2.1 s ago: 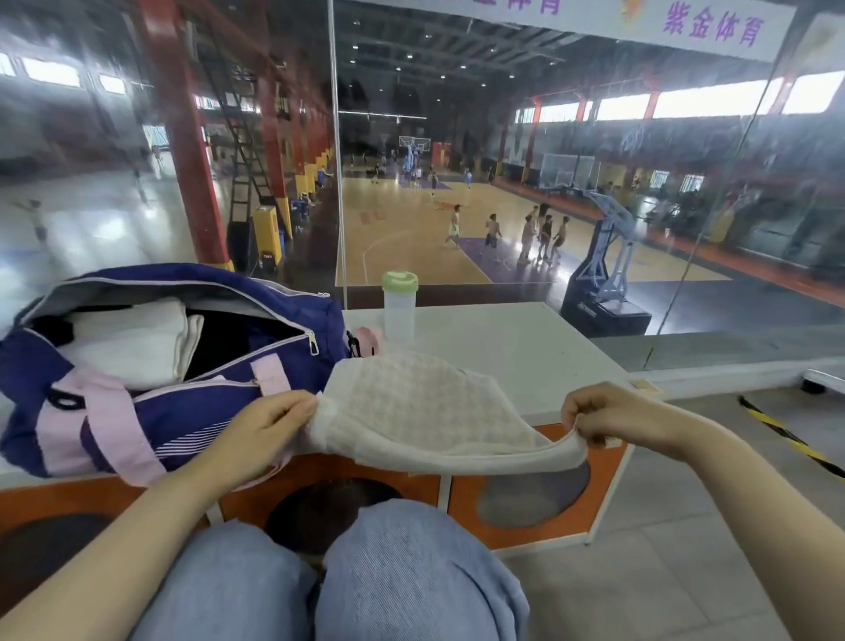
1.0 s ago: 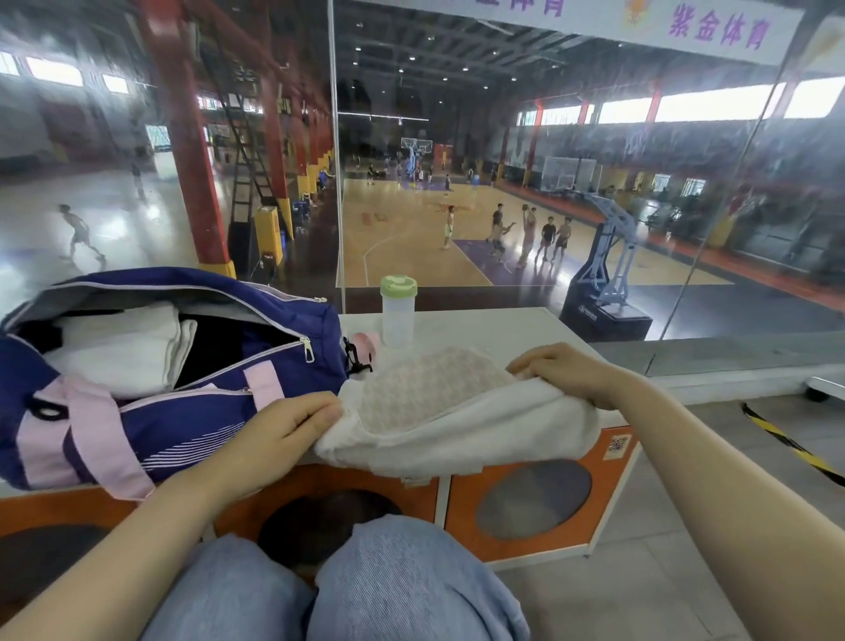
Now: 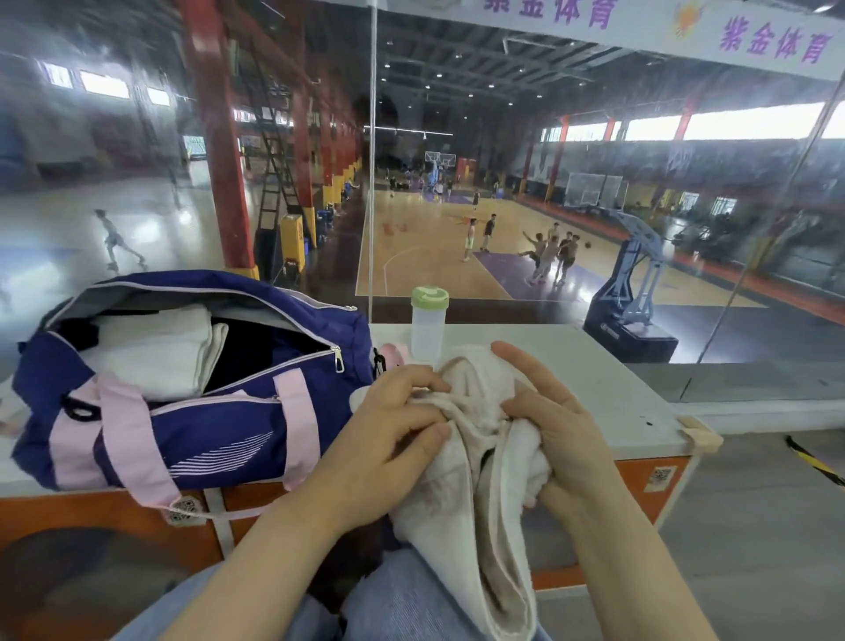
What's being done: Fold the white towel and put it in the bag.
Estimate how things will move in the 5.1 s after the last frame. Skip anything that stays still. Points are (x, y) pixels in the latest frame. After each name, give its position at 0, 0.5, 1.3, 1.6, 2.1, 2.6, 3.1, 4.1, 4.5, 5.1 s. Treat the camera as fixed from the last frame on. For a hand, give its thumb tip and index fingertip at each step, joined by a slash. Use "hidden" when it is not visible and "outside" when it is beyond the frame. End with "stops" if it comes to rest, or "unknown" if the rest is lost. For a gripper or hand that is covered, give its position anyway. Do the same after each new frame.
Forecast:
white towel: (473, 469) (466, 496) (502, 383) (509, 335) (489, 307) (508, 293) (517, 288) (513, 405) (501, 423) (515, 428)
left hand: (450, 422)/(455, 451) (452, 424)/(464, 446) (364, 294)/(388, 296) (352, 161)/(383, 174) (339, 110)/(368, 132) (357, 128)/(374, 144) (392, 172)/(392, 181) (403, 337)/(413, 355) (446, 367)/(444, 352) (470, 414)/(468, 384)
right hand: (496, 403)/(484, 352) (478, 424)/(465, 414) (630, 266)/(625, 272) (704, 266)/(667, 232) (703, 228)/(686, 210) (713, 153)/(704, 166) (692, 179)/(680, 203) (637, 353)/(625, 347) (561, 373)/(564, 355) (620, 417)/(633, 402)

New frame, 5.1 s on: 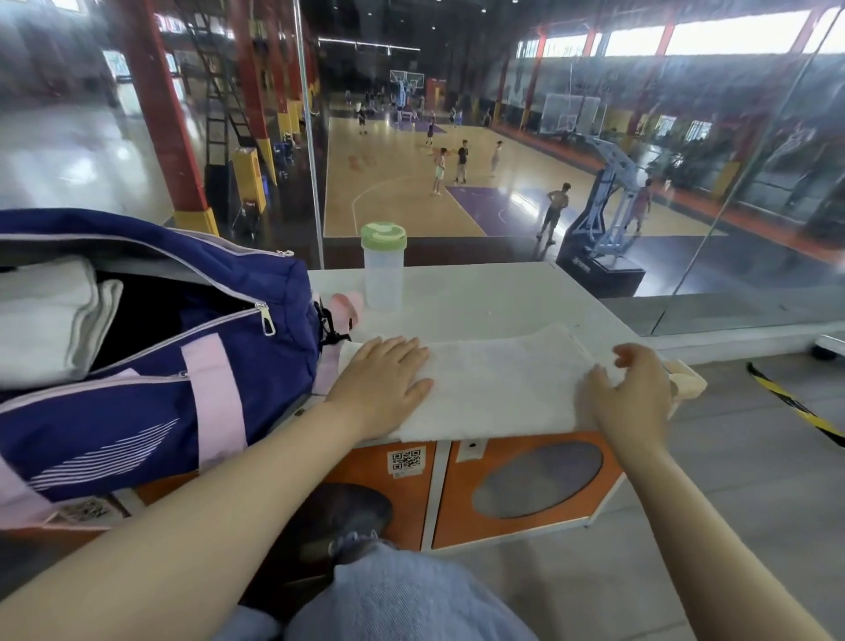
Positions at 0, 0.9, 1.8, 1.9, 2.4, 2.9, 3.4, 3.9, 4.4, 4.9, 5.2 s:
white towel: (482, 386) (420, 361) (424, 388) (423, 386) (368, 324) (113, 298) (119, 313) (169, 310) (152, 286) (157, 288) (148, 279)
navy duffel bag with pink straps: (139, 357) (139, 357) (139, 357) (139, 357) (139, 357) (139, 357) (139, 357) outside outside outside outside
left hand: (430, 374)/(428, 338) (344, 316)/(363, 324) (366, 375)/(361, 354) (367, 372)/(361, 352) (306, 290)/(351, 320) (34, 274)/(24, 245) (54, 292)/(73, 255) (108, 285)/(115, 290) (200, 276)/(215, 274) (230, 298)/(230, 269) (232, 313)/(224, 267)
right hand: (598, 367)/(614, 349) (392, 340)/(400, 320) (456, 370)/(478, 386) (459, 368)/(467, 372) (420, 315)/(402, 299) (175, 297)/(175, 287) (161, 286)/(198, 267) (224, 283)/(255, 261) (217, 272)/(240, 262) (221, 320)/(228, 321) (142, 305)/(179, 328)

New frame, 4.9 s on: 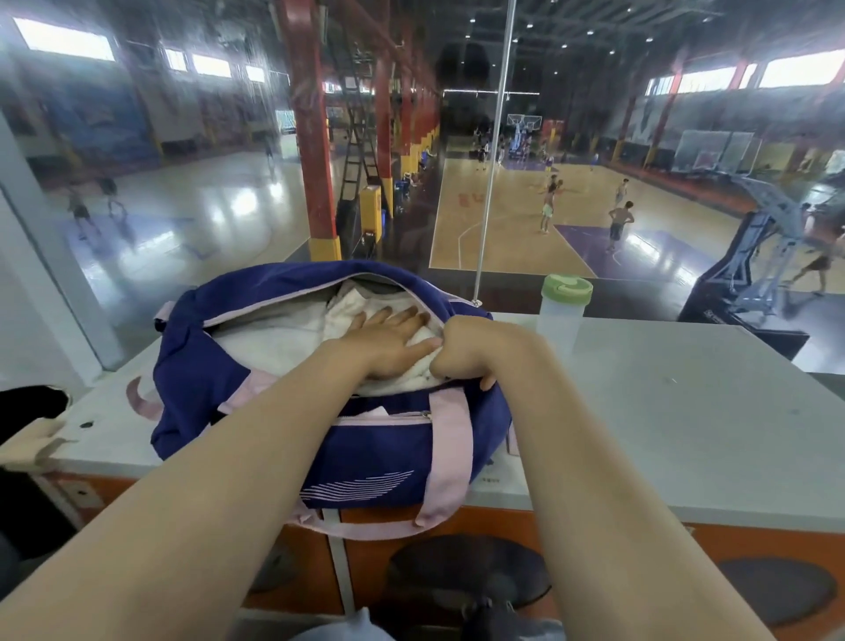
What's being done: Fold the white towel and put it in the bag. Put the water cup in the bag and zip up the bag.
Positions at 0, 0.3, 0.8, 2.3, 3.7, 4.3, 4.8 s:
white towel: (376, 324) (371, 315) (378, 320) (496, 353) stops
navy duffel bag with pink straps: (333, 390) (336, 392) (339, 390) (343, 373) (455, 393) (453, 405) (454, 410)
clear water cup with green lid: (561, 313) (561, 313) (561, 313) (553, 316) (491, 256) (466, 263) (435, 266)
left hand: (434, 339)/(428, 310) (432, 353)/(424, 309) (409, 338)/(397, 308) (495, 400)/(475, 370) (390, 239)/(401, 246) (417, 287)/(395, 308) (390, 296)/(393, 280)
right hand: (440, 363)/(448, 365) (401, 347)/(418, 369) (400, 334)/(448, 356) (544, 292)/(571, 263) (486, 252)/(506, 216) (468, 277)/(474, 232) (450, 287)/(437, 243)

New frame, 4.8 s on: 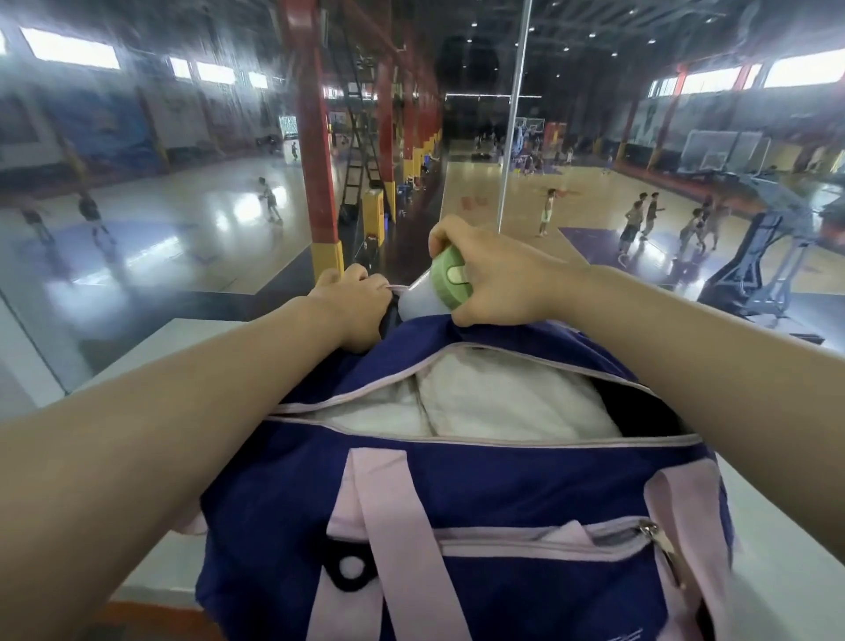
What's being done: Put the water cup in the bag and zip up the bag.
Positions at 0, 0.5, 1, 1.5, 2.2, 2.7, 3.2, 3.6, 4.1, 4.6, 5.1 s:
navy duffel bag with pink straps: (462, 482) (466, 476) (455, 479) (450, 468) (449, 464) (453, 467) (414, 461) (416, 464) (416, 466) (446, 471) (441, 474)
clear water cup with green lid: (436, 287) (421, 292) (400, 320) (395, 315) (397, 311) (406, 316) (414, 321) (414, 321) (414, 321) hidden hidden
left hand: (379, 322)/(383, 300) (378, 320)/(380, 317) (368, 259)/(388, 263) (365, 236)/(391, 244) (323, 282)/(341, 272) (474, 290)/(506, 286) (579, 332)/(586, 314) (587, 330)/(593, 331) (569, 313)/(560, 325) (407, 293)/(392, 312) (372, 294)/(360, 315)
right hand: (456, 315)/(438, 256) (409, 316)/(410, 289) (374, 333)/(397, 324) (386, 336)/(382, 313) (388, 317)/(402, 275) (618, 307)/(604, 302) (611, 351)/(599, 340) (600, 357)/(598, 344) (598, 342)/(587, 344) (578, 325)/(556, 318) (441, 306)/(442, 312)

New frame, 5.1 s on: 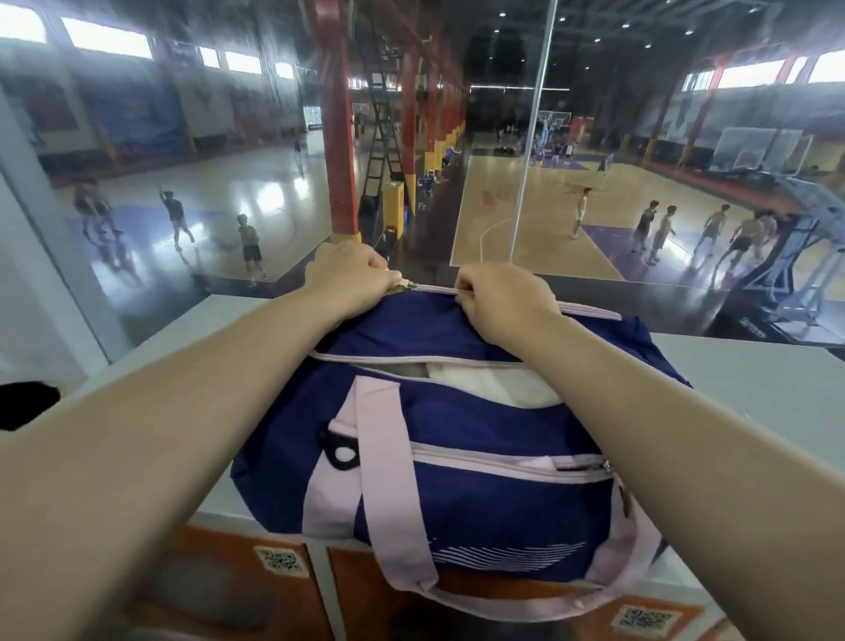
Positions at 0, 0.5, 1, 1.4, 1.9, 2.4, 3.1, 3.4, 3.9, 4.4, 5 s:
navy duffel bag with pink straps: (456, 436) (456, 429) (455, 430) (462, 423) (458, 419) (454, 414) (475, 421) (468, 423) (460, 418) (437, 411) (433, 411)
left hand: (400, 272)/(388, 291) (353, 273)/(335, 281) (283, 291)/(266, 301) (361, 249)/(368, 221) (459, 326)/(482, 293) (367, 269)/(377, 282) (383, 280)/(384, 279) (321, 283)/(328, 308) (372, 272)/(382, 238) (595, 372)/(602, 365) (603, 356)/(581, 344)
right hand: (463, 286)/(463, 291) (475, 291)/(476, 300) (481, 301)/(475, 313) (498, 329)/(494, 313) (535, 369)/(545, 312) (543, 288)/(525, 290) (519, 279)/(510, 286) (428, 267)/(461, 241) (479, 301)/(469, 271) (621, 354)/(636, 360) (609, 335)/(624, 361)

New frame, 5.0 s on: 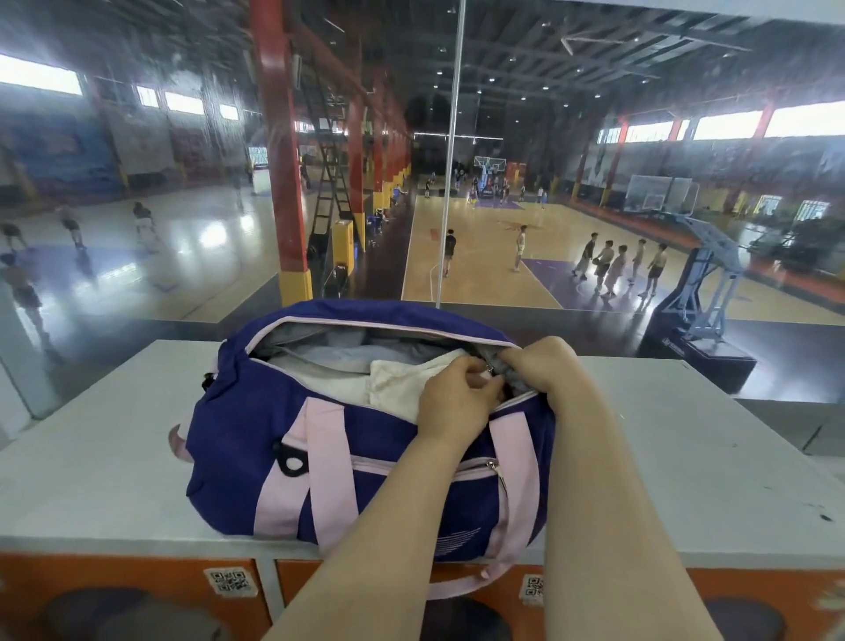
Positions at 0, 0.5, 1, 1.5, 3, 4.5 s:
left hand: (500, 373)/(486, 365) (484, 373)/(481, 373) (467, 370)/(469, 366) (468, 364)/(467, 366) (485, 361)/(484, 356) (267, 363)/(269, 367)
right hand: (505, 357)/(515, 376) (507, 344)/(518, 365) (510, 331)/(525, 348) (505, 314)/(498, 323) (498, 358)/(493, 352) (538, 364)/(525, 356)

